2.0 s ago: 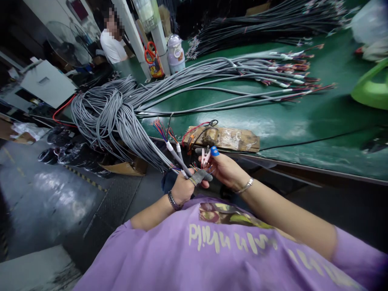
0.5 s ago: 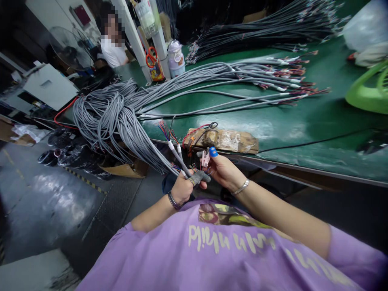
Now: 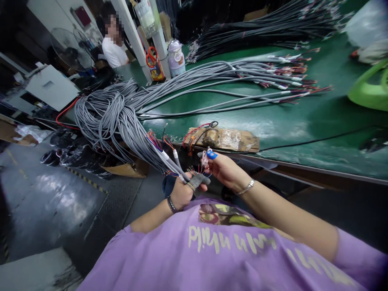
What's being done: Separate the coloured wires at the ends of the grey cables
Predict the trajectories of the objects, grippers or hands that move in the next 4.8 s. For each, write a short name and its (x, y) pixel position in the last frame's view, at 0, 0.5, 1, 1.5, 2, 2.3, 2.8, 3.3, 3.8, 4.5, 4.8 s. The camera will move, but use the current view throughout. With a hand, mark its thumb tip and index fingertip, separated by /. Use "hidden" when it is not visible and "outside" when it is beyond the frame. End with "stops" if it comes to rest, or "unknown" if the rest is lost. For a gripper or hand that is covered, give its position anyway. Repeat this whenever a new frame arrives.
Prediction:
bunch of grey cables with coloured wire ends: (178, 170) (179, 165) (179, 166) (178, 165) (176, 167) (180, 165) (180, 168) (183, 166) (181, 167) (185, 162) (190, 166)
left hand: (202, 175)/(207, 181) (202, 169)/(205, 175) (202, 172)/(206, 178) (202, 171)/(207, 177) (202, 171)/(206, 178) (204, 172)/(208, 178) (203, 176)/(206, 181) (204, 171)/(206, 175) (202, 172)/(204, 176) (200, 165)/(196, 170) (203, 169)/(198, 175)
right hand: (207, 152)/(205, 158) (208, 149)/(205, 157) (210, 147)/(204, 156) (212, 150)/(206, 159) (213, 150)/(207, 162) (210, 146)/(202, 156) (210, 147)/(203, 156) (209, 147)/(204, 155) (212, 145)/(203, 156) (208, 146)/(203, 154) (209, 146)/(204, 155)

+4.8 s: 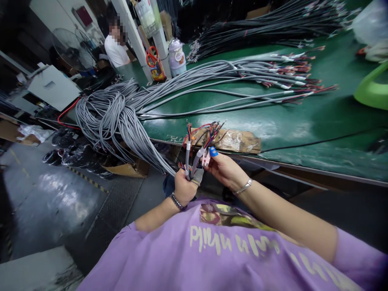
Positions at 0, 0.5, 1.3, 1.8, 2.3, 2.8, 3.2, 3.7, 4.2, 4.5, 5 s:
bunch of grey cables with coloured wire ends: (190, 167) (191, 165) (175, 167) (185, 166) (213, 176) (163, 185) (206, 195) (204, 179) (206, 185) (190, 184) (136, 184)
left hand: (203, 170)/(198, 175) (204, 169)/(198, 174) (195, 171)/(193, 178) (203, 172)/(204, 174) (219, 193)/(216, 184) (175, 180)/(184, 181) (211, 202)/(214, 189) (208, 188)/(204, 173) (209, 199)/(210, 182) (199, 190)/(194, 182) (155, 181)/(161, 183)
right hand: (209, 147)/(204, 155) (208, 147)/(203, 154) (218, 155)/(214, 163) (221, 165)/(221, 169) (215, 186)/(215, 185) (213, 190)/(209, 187) (217, 188)/(215, 191) (211, 185)/(216, 189) (209, 194)/(214, 198) (212, 192)/(219, 197) (227, 177)/(227, 178)

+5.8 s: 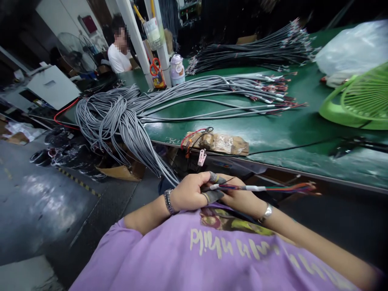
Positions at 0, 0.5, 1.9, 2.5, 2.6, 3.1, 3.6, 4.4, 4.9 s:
bunch of grey cables with coloured wire ends: (211, 188) (187, 184) (197, 183) (193, 178) (190, 177) (191, 175) (199, 179) (198, 177) (196, 176)
left hand: (226, 201)/(225, 188) (198, 176)/(204, 181) (208, 190)/(199, 192) (203, 182)/(198, 190) (200, 179)/(197, 189) (199, 177)/(197, 186) (210, 184)/(201, 189) (212, 181)/(203, 189) (210, 179)/(202, 189)
right hand: (211, 189)/(209, 190) (207, 187)/(208, 191) (200, 181)/(203, 181) (200, 177)/(205, 180) (201, 177)/(205, 180) (203, 176)/(205, 179) (204, 176)/(208, 178) (203, 173)/(208, 177) (202, 172)/(207, 176)

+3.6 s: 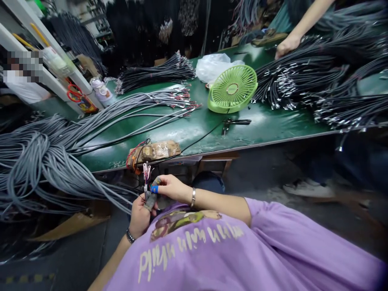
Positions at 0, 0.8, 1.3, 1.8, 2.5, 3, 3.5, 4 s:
bunch of grey cables with coloured wire ends: (147, 195) (145, 193) (144, 193) (141, 197) (139, 195) (142, 191) (138, 191) (142, 190)
left hand: (157, 194)/(154, 202) (156, 192)/(155, 202) (155, 191)/(154, 201) (152, 193)/(153, 203) (149, 192)/(152, 198) (149, 190)/(153, 196) (145, 189)/(151, 195) (148, 188)/(154, 194)
right hand: (147, 191)/(154, 189) (147, 188)/(155, 188) (147, 186)/(155, 188) (154, 176)/(160, 179) (155, 171)/(157, 177) (151, 166)/(154, 176) (147, 167)/(151, 173) (145, 163)/(144, 174)

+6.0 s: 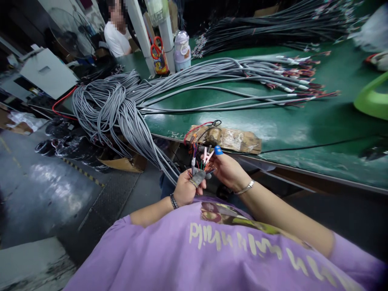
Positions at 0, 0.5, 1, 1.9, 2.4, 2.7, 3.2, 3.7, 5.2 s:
bunch of grey cables with coloured wire ends: (193, 171) (194, 170) (193, 173) (193, 172) (194, 170) (195, 171) (194, 175) (196, 176) (197, 178)
left hand: (205, 171)/(204, 178) (205, 170)/(205, 177) (204, 175)/(203, 181) (203, 171)/(204, 178) (204, 171)/(205, 178) (207, 171)/(206, 179) (204, 175)/(201, 183) (210, 179)/(204, 187) (210, 182)/(202, 188)
right hand: (215, 144)/(205, 156) (213, 144)/(205, 155) (213, 145)/(206, 156) (215, 145)/(202, 155) (214, 147)/(202, 157) (214, 145)/(203, 154) (216, 159)/(205, 168) (204, 174)/(206, 176) (203, 178)/(209, 179)

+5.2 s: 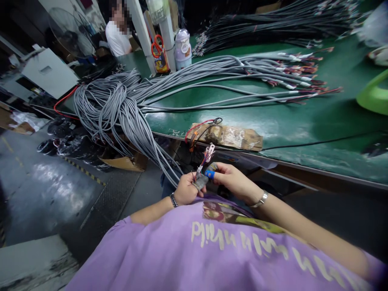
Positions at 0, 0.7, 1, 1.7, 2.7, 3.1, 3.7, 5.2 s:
bunch of grey cables with coloured wire ends: (198, 175) (197, 175) (193, 174) (195, 167) (193, 167) (196, 167) (196, 166) (197, 173)
left hand: (211, 179)/(203, 186) (210, 178)/(203, 184) (204, 173)/(201, 182) (207, 168)/(207, 175) (205, 166)/(207, 174) (208, 169)/(208, 176) (208, 168)/(207, 175) (208, 176)/(203, 182)
right hand: (204, 175)/(210, 176) (205, 172)/(208, 175) (208, 168)/(211, 171) (211, 146)/(208, 156) (212, 147)/(206, 155) (212, 147)/(207, 157) (212, 148)/(208, 157) (203, 170)/(207, 174)

